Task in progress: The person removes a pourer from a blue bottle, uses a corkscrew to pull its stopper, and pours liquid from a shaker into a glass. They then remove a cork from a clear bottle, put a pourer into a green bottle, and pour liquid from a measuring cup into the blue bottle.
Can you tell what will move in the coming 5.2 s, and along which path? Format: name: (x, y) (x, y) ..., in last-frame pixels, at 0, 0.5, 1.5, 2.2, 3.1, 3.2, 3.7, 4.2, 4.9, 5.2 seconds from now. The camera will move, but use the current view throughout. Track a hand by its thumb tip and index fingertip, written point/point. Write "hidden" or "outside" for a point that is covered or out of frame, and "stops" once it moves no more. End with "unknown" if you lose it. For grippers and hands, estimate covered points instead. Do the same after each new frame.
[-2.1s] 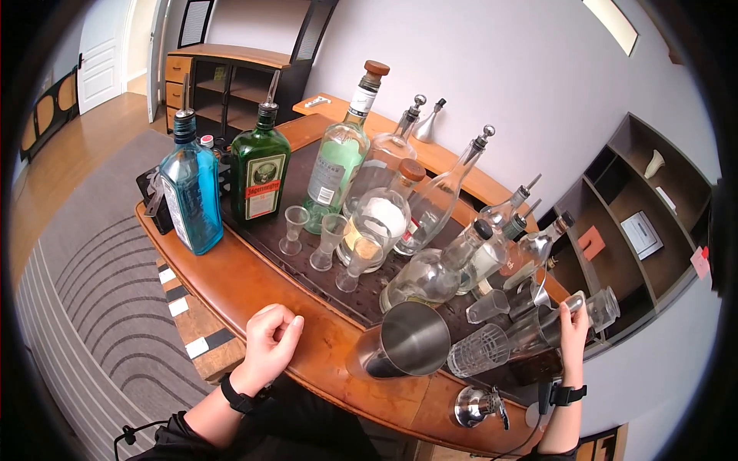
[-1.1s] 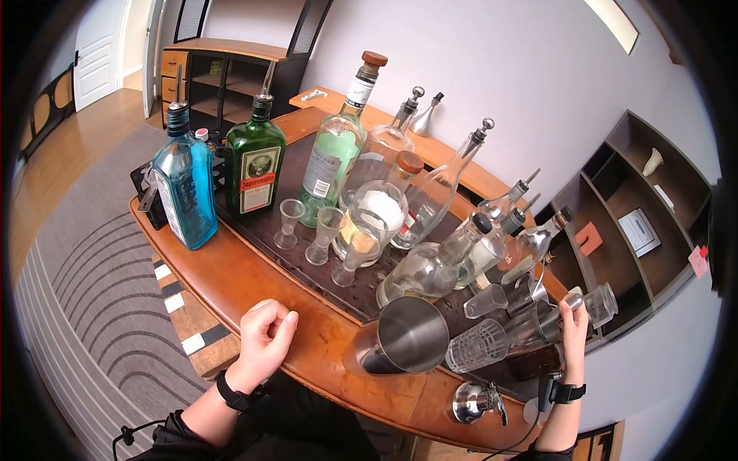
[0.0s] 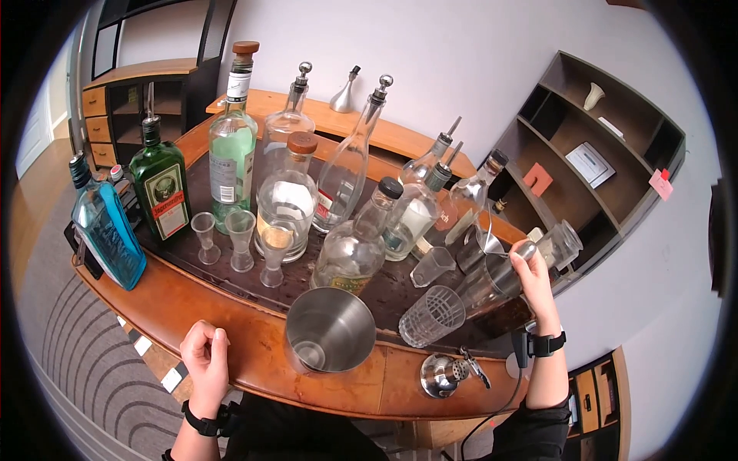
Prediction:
steel muddler: (513, 259) (513, 259) (512, 257) (515, 261) (518, 261) (520, 259) (513, 262) (559, 259) (530, 222) (510, 228)
right hand: (512, 254)/(513, 256) (511, 254)/(513, 258) (511, 252)/(514, 255) (514, 254)/(517, 259) (518, 255)/(521, 257) (520, 254)/(521, 257) (513, 256)/(516, 257) (603, 236)/(598, 235) (549, 200)/(555, 207) (526, 207)/(532, 212)

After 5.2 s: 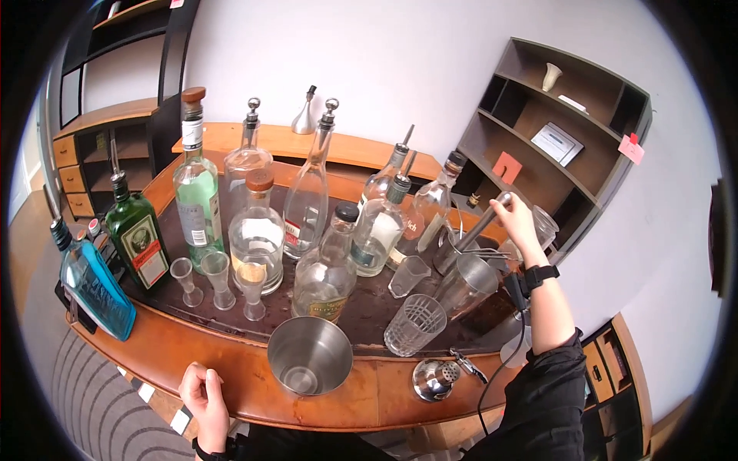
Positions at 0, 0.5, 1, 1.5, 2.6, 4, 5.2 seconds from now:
steel mixing tin: (466, 286) (466, 286) (466, 286) (464, 284) (415, 344) (429, 297) (472, 292)
left hand: (211, 369)/(212, 386) (209, 368)/(212, 385) (212, 367)/(215, 382) (334, 410)/(274, 313) (337, 405)/(287, 333) (339, 402)/(287, 336) (333, 401)/(286, 337)
right hand: (492, 202)/(499, 205) (485, 219)/(492, 215) (493, 309)/(507, 282) (450, 306)/(476, 283) (434, 371)/(434, 288) (396, 325)/(352, 335) (457, 305)/(482, 283)

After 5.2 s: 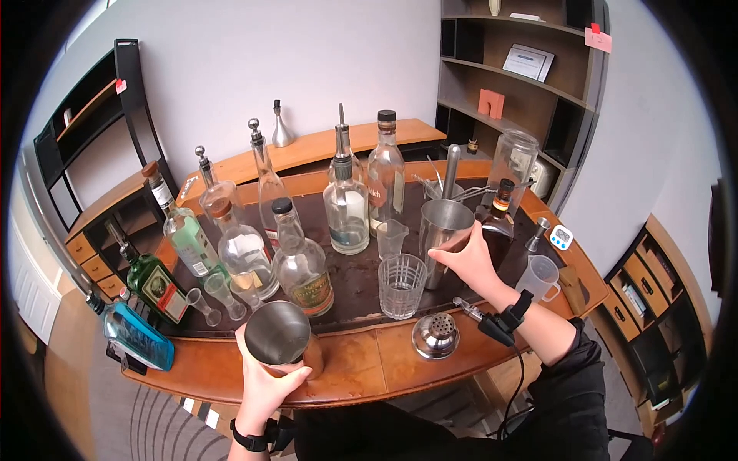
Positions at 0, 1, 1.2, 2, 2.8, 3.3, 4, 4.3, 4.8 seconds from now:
steel cocktail shaker body: (283, 339) (354, 363) (348, 356) (332, 376) (341, 389) (353, 372) (351, 370) (350, 365) (353, 372)
perforated steel shaker lid: (436, 335) (435, 321) (409, 306) (341, 343) (317, 349) (332, 343) (326, 339) (331, 330) (346, 331)
left hand: (310, 370)/(261, 322) (374, 402)/(326, 337) (375, 395)/(325, 331) (364, 409)/(292, 319) (353, 394)/(279, 345) (354, 411)/(280, 318) (344, 376)/(299, 294) (343, 375)/(301, 295) (382, 385)/(322, 322)
right hand: (432, 255)/(460, 225) (437, 329)/(445, 296) (416, 314)/(421, 266) (336, 363)/(335, 320) (325, 356)/(333, 324) (360, 385)/(331, 307) (354, 380)/(322, 319) (360, 373)/(328, 309) (359, 380)/(343, 304)

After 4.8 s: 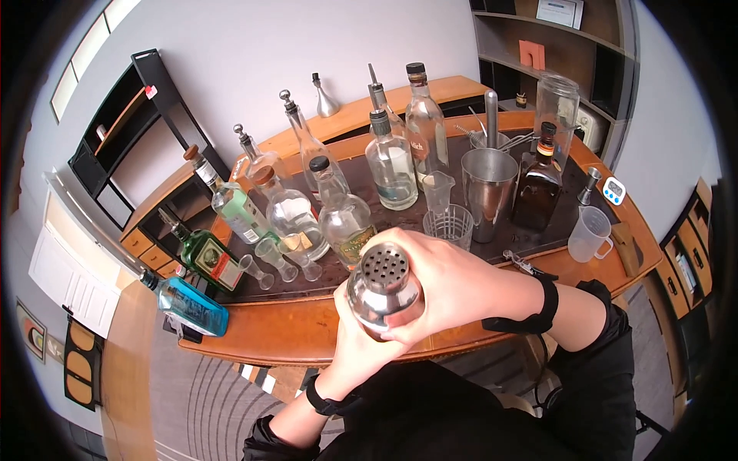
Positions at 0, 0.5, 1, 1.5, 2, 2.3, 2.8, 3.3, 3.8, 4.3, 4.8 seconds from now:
steel cocktail shaker body: (387, 323) (389, 303) (388, 304) (397, 296) (395, 307) (390, 312) (364, 295) (290, 275) (267, 284) (298, 289) (286, 279)
perforated steel shaker lid: (385, 281) (389, 252) (390, 242) (399, 236) (397, 256) (390, 261) (337, 265) (240, 238) (231, 260) (251, 256) (211, 267)
left hand: (420, 339)/(361, 273) (422, 318)/(368, 265) (415, 325)/(374, 262) (424, 323)/(371, 269) (422, 329)/(375, 280) (419, 335)/(380, 285) (388, 317)/(305, 257) (297, 284)/(231, 250) (281, 291)/(211, 265) (304, 303)/(255, 268) (291, 301)/(255, 272)
right hand: (390, 330)/(373, 249) (387, 304)/(388, 219) (392, 298)/(390, 219) (381, 262)/(376, 229) (372, 269)/(370, 254) (366, 277)/(364, 250) (465, 220)/(445, 170) (488, 223)/(469, 205) (497, 216)/(477, 211) (510, 199)/(490, 203) (510, 201)/(492, 206)

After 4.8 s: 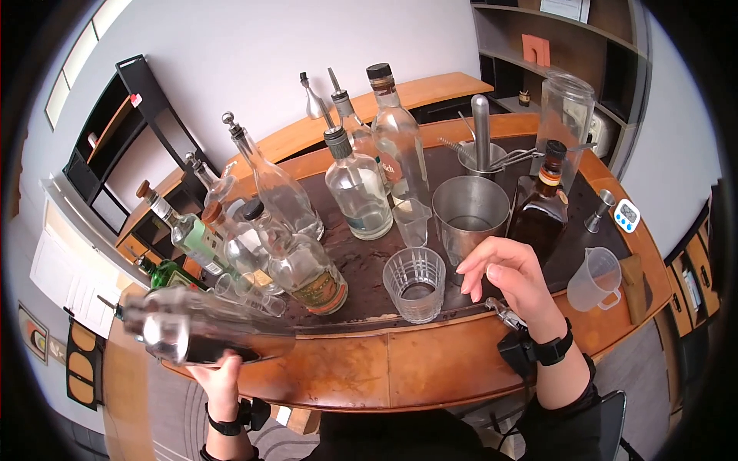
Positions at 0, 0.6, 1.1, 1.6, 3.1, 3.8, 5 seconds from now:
steel cocktail shaker body: (233, 332) (218, 340) (213, 354) (219, 346) (259, 360) (311, 320) (277, 245)
perforated steel shaker lid: (158, 323) (155, 315) (156, 307) (184, 312) (254, 328) (366, 285) (383, 257)
left hand: (237, 356)/(202, 323) (206, 351)/(167, 321) (193, 354)/(159, 322) (225, 358)/(166, 320) (279, 375)/(215, 310) (317, 332)/(349, 260) (297, 268)/(388, 245)
right hand: (487, 268)/(463, 271) (485, 269)/(461, 271) (483, 269)/(459, 271) (482, 271)/(459, 274) (478, 277)/(457, 280) (480, 282)/(461, 284) (483, 282)/(463, 284)

